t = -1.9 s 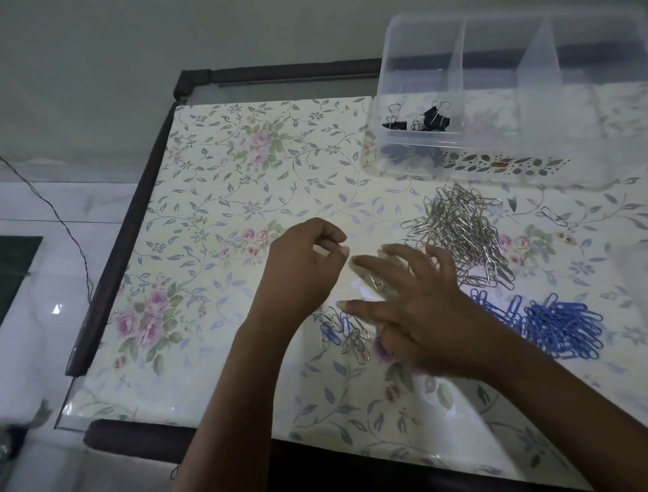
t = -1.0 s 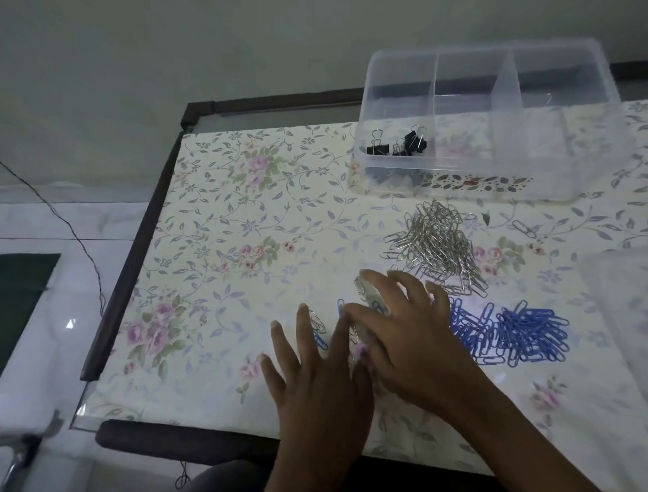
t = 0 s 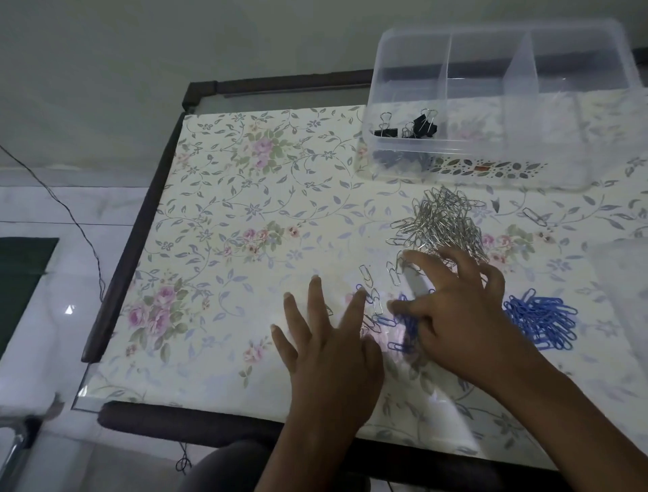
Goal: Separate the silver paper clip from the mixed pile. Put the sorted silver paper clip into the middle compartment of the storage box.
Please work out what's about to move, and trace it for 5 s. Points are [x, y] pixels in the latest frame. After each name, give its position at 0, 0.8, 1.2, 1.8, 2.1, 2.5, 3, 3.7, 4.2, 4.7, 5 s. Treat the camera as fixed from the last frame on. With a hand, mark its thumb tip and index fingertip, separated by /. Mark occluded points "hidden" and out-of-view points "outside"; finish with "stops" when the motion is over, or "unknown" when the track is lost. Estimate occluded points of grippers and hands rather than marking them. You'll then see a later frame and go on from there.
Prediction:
silver paper clips: [441, 221] [441, 221] [441, 221] [441, 221] [441, 221] [441, 221] [441, 221] [447, 227] [452, 220] [417, 224] [414, 226]
blue paper clips: [535, 321] [539, 320] [532, 320] [537, 319] [538, 319] [536, 318] [476, 316] stops
left hand: [372, 341]/[364, 278] [385, 380]/[364, 339] [388, 326]/[371, 262] [358, 343]/[344, 240] [364, 319]/[334, 227] [353, 286]/[311, 219] [309, 223]/[301, 202] [333, 225]/[327, 205] [342, 231]/[335, 210] [359, 241]/[360, 221] [364, 237]/[358, 208]
right hand: [418, 325]/[390, 322] [419, 317]/[397, 303] [409, 303]/[388, 278] [405, 289]/[392, 265] [408, 293]/[394, 263] [407, 291]/[393, 261] [337, 337]/[318, 318] [343, 282]/[344, 236] [350, 278]/[362, 199] [402, 233]/[429, 176] [392, 245]/[421, 191]

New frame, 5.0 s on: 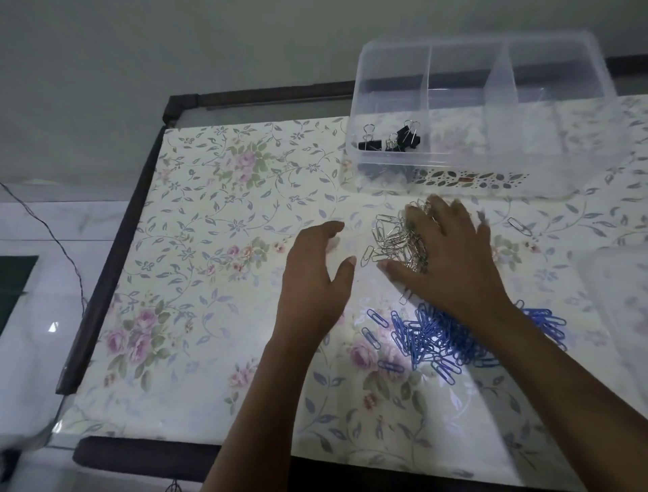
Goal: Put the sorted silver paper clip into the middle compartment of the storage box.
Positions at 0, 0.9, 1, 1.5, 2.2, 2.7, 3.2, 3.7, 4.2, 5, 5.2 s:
silver paper clips: [401, 239] [404, 251] [411, 252] [411, 251] [430, 228] [413, 121] [404, 163] [404, 163] [404, 163] [429, 252] [419, 250]
clear three-compartment storage box: [480, 116] [424, 141] [400, 141] [392, 139] stops
left hand: [351, 253]/[343, 223] [331, 207]/[314, 197] [312, 214]/[296, 193] [430, 290]/[407, 226] [406, 225]/[400, 234] [392, 131]/[388, 139] [406, 109]/[398, 115] [404, 239]/[393, 223] [414, 266]/[403, 233] [427, 289]/[398, 220] [416, 271]/[401, 216]
right hand: [379, 259]/[407, 203] [395, 265]/[382, 242] [399, 272]/[390, 231] [434, 264]/[404, 244] [431, 217]/[431, 199] [397, 116]/[400, 113] [437, 108]/[433, 103] [475, 269]/[487, 238] [458, 282]/[463, 255] [427, 283]/[439, 225] [420, 273]/[415, 224]

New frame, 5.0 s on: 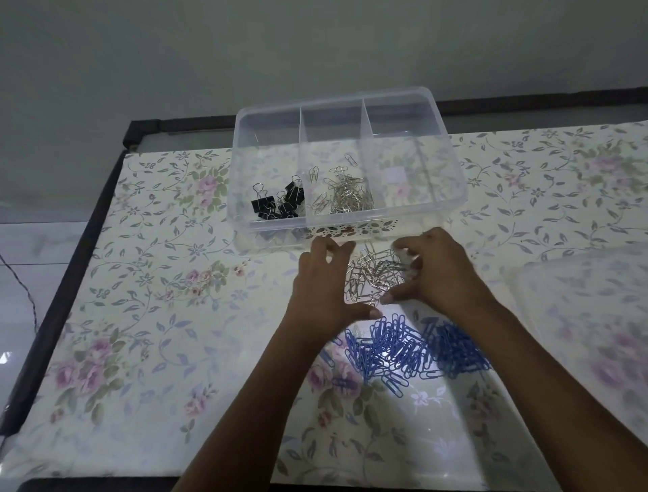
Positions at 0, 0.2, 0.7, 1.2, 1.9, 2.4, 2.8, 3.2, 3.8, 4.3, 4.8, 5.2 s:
silver paper clips: [375, 273] [366, 271] [358, 280] [358, 252] [349, 171] [341, 190] [341, 190] [356, 273] [362, 276] [353, 190] [342, 189] [342, 189]
left hand: [378, 306]/[351, 242] [368, 290]/[353, 238] [352, 295]/[353, 274] [358, 255]/[360, 257] [349, 178]/[351, 180] [332, 165]/[344, 155] [359, 285]/[337, 242] [355, 282]/[349, 263] [344, 276]/[347, 264] [354, 198]/[347, 193] [335, 189]/[339, 172] [355, 268]/[341, 243]
right hand: [378, 301]/[389, 245] [372, 292]/[367, 245] [378, 289]/[371, 283] [370, 253]/[363, 243] [366, 155]/[361, 159] [356, 131]/[351, 146] [375, 310]/[377, 250] [364, 290]/[361, 260] [360, 281]/[361, 274] [350, 201]/[354, 182] [362, 193]/[354, 186] [368, 273]/[359, 251]

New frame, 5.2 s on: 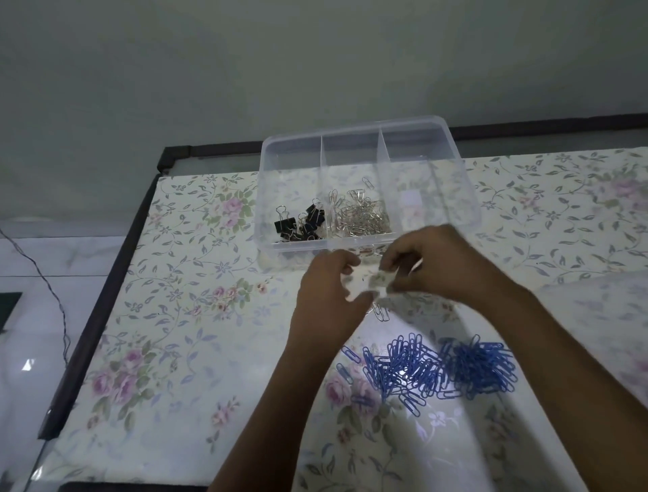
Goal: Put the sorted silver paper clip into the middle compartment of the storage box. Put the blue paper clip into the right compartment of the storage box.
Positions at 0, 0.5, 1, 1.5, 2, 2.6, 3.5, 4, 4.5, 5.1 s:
silver paper clips: [359, 215] [377, 311] [365, 215] [360, 221] stops
blue paper clips: [437, 368] [437, 368] [437, 368] [437, 368] [426, 345] [393, 348] [414, 313] [457, 191] [434, 224] [434, 224]
left hand: [374, 288]/[360, 264] [375, 314]/[373, 311] [360, 205]/[357, 196] [360, 263]/[350, 238] [422, 355]/[403, 308] [403, 389]/[382, 300] [402, 308]/[403, 302] [438, 167]/[440, 163] [433, 200]/[438, 203] [398, 376]/[392, 288]
right hand: [387, 293]/[378, 272] [386, 304]/[377, 305] [370, 216]/[378, 203] [410, 241]/[406, 227] [408, 334]/[424, 295] [383, 384]/[380, 292] [426, 309]/[420, 294] [438, 192]/[445, 187] [455, 186]/[435, 182] [405, 366]/[412, 309]

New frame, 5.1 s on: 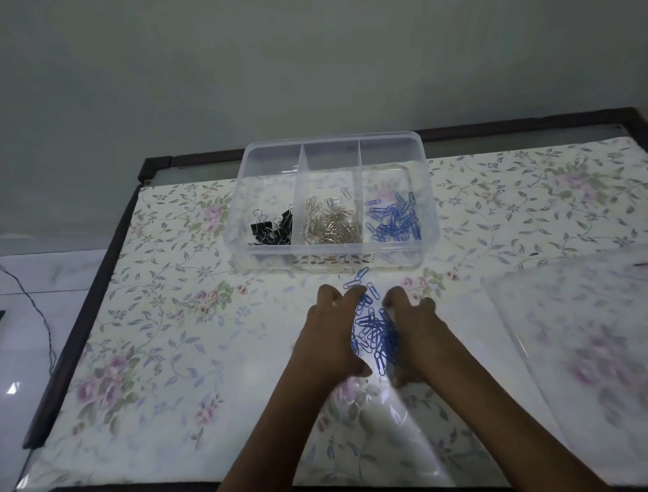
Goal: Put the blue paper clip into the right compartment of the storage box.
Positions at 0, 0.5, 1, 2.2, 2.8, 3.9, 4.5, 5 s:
blue paper clips: [393, 220] [361, 320] [362, 326] [395, 211] [359, 316] [375, 309] [401, 217] [430, 260]
left hand: [373, 365]/[365, 282] [367, 364]/[352, 277] [355, 323]/[355, 314] [381, 220]/[377, 198] [343, 331]/[348, 320] [356, 314]/[361, 313] [376, 215]/[377, 216] [393, 328]/[383, 307]
right hand: [379, 355]/[384, 301] [354, 351]/[350, 277] [378, 331]/[370, 331] [405, 216]/[409, 205] [364, 321]/[361, 291] [385, 304]/[381, 283] [415, 212]/[408, 197] [427, 363]/[403, 338]

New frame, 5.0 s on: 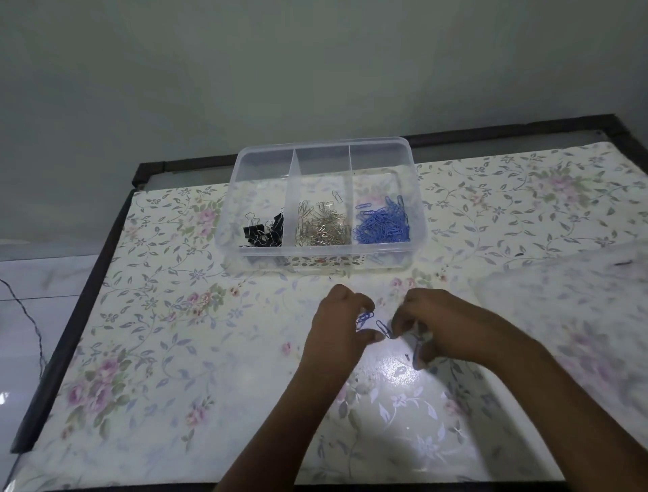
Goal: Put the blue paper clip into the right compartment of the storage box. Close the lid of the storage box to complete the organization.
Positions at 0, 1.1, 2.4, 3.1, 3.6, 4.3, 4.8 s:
clear three-compartment storage box: [323, 205] [323, 205] [343, 248] [341, 256] [341, 256] [341, 256] [349, 264]
translucent plastic lid: [582, 325] [582, 325] outside outside [363, 253] [338, 246] [347, 250]
left hand: [383, 328]/[373, 307] [382, 243]/[370, 243] [364, 287]/[359, 291] [476, 236]/[491, 249] [268, 241]/[274, 241] [240, 240]/[226, 274] [235, 238]/[238, 259]
right hand: [416, 362]/[392, 338] [382, 284]/[393, 277] [511, 320]/[516, 322] [457, 226]/[441, 222] [441, 227]/[481, 195] [439, 238]/[450, 225] [448, 223]/[444, 232]

